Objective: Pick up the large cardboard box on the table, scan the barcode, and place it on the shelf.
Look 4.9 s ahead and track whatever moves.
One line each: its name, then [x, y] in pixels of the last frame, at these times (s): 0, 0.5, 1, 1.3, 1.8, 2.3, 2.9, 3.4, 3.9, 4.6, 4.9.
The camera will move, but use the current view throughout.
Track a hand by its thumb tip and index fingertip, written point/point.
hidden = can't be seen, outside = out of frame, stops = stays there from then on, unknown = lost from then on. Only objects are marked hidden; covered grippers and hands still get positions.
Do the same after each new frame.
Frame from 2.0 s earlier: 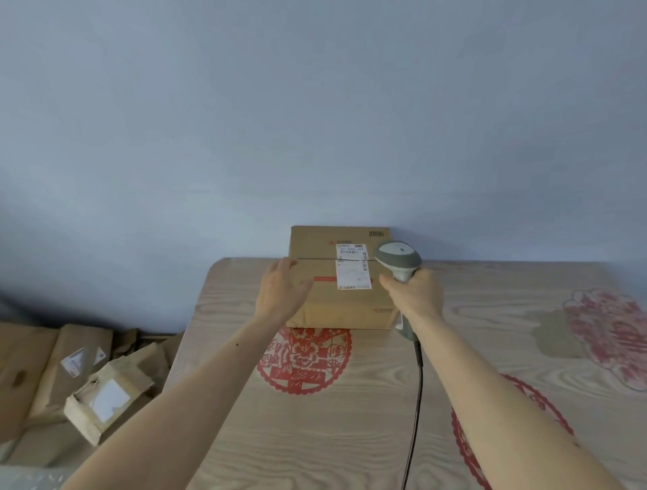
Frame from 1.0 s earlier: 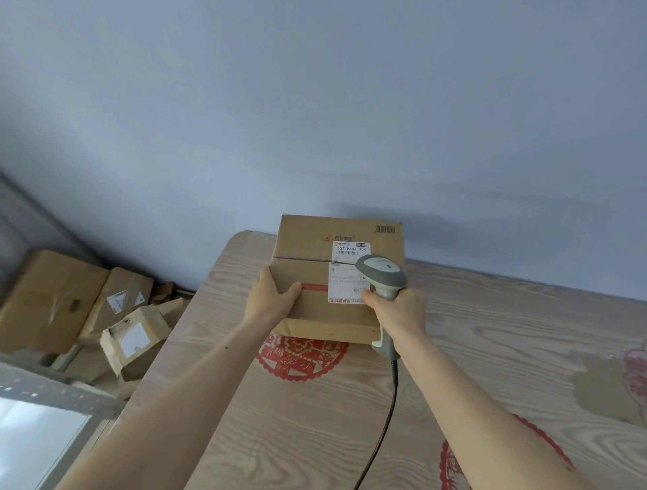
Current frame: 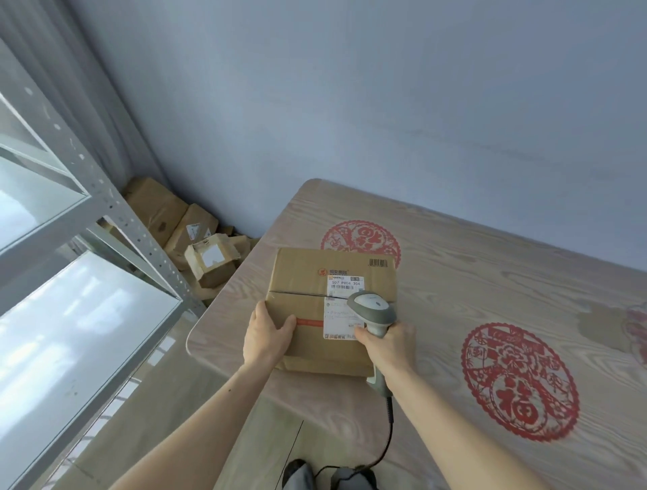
large cardboard box with white label and red stripe: [332, 308] [326, 325] [322, 327] [323, 327] [323, 328] [324, 327] [332, 299] [334, 296] [336, 299] [331, 299] [305, 292]
gray corded barcode scanner: [375, 325] [371, 342] [367, 343] [363, 344] [366, 345] [366, 344] [369, 328] [368, 316] [367, 318] [373, 316] [366, 306]
left hand: [292, 314]/[268, 304] [282, 334]/[258, 329] [284, 328]/[276, 321] [284, 329]/[278, 321] [275, 326]/[271, 321] [281, 328]/[279, 314] [282, 312]/[281, 290] [285, 308]/[278, 281] [284, 309]/[278, 281] [280, 312]/[272, 281] [254, 310]/[242, 279]
right hand: [353, 326]/[363, 333] [350, 348]/[360, 351] [345, 349]/[360, 347] [345, 351]/[356, 351] [346, 352]/[358, 348] [346, 353]/[358, 352] [350, 332]/[354, 341] [350, 316]/[354, 332] [351, 318]/[356, 336] [354, 319]/[361, 333] [344, 305]/[356, 318]

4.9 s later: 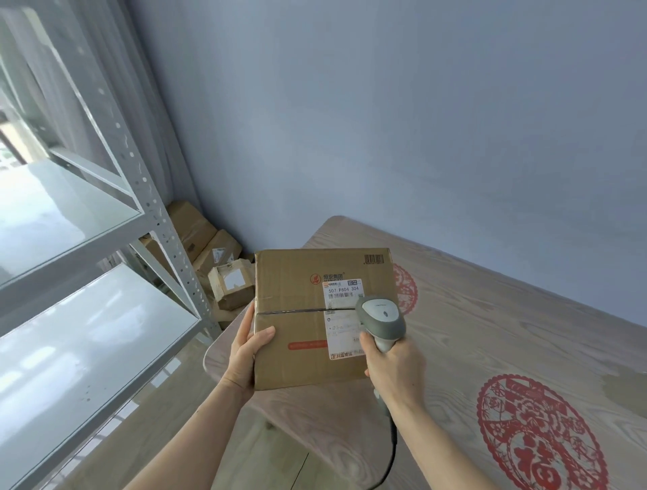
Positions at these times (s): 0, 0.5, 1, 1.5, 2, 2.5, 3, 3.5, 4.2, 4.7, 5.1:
large cardboard box with white label and red stripe: [325, 317] [229, 320] [115, 303] [27, 253] [6, 224] [1, 214] outside outside outside stops
gray corded barcode scanner: [383, 335] [327, 321] [231, 291] [155, 240] [126, 195] [110, 181] [76, 181] [68, 169] [63, 166] stops
left hand: [278, 328]/[268, 299] [173, 360]/[167, 334] [41, 354]/[43, 332] outside outside outside outside outside outside stops
right hand: [363, 331]/[372, 347] [306, 324]/[316, 335] [208, 301]/[221, 301] [130, 245]/[150, 242] [103, 203]/[118, 204] [86, 186]/[99, 189] [51, 188]/[76, 189] [47, 176]/[75, 176] [43, 174]/[71, 170] stops

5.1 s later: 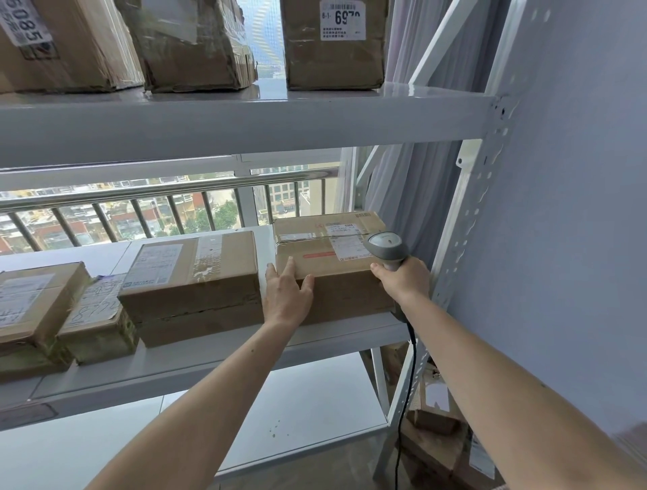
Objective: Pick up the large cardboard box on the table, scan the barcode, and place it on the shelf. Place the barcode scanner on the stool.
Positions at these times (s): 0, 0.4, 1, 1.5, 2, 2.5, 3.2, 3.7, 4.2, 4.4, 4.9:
gray corded barcode scanner: [389, 259] [393, 259] [452, 281] outside hidden hidden hidden hidden hidden hidden hidden
left hand: [309, 274]/[289, 255] [315, 272]/[295, 242] [424, 353]/[427, 348] outside outside unknown
right hand: [372, 262]/[388, 263] [381, 260]/[392, 264] [428, 278]/[437, 289] outside unknown

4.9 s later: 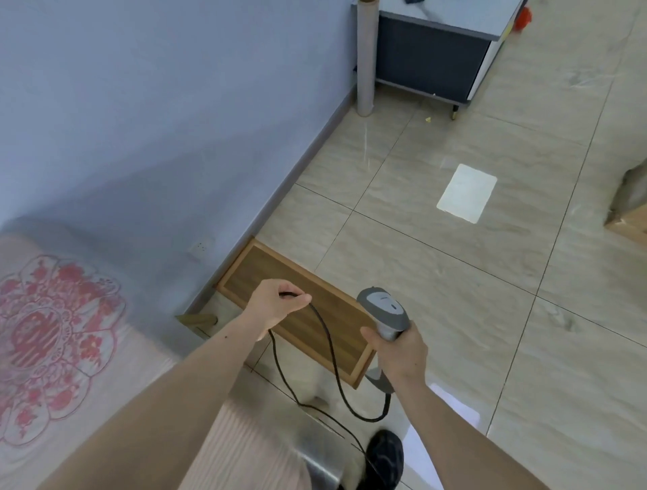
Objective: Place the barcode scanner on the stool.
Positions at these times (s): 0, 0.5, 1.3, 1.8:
gray corded barcode scanner: [385, 327] [356, 335] stops
left hand: [310, 297]/[307, 297] [289, 298]/[272, 300] [290, 298]/[277, 298] [288, 294]/[277, 299]
right hand: [362, 328]/[387, 321] [339, 336]/[364, 331] [343, 332]/[372, 323] [342, 334]/[377, 327]

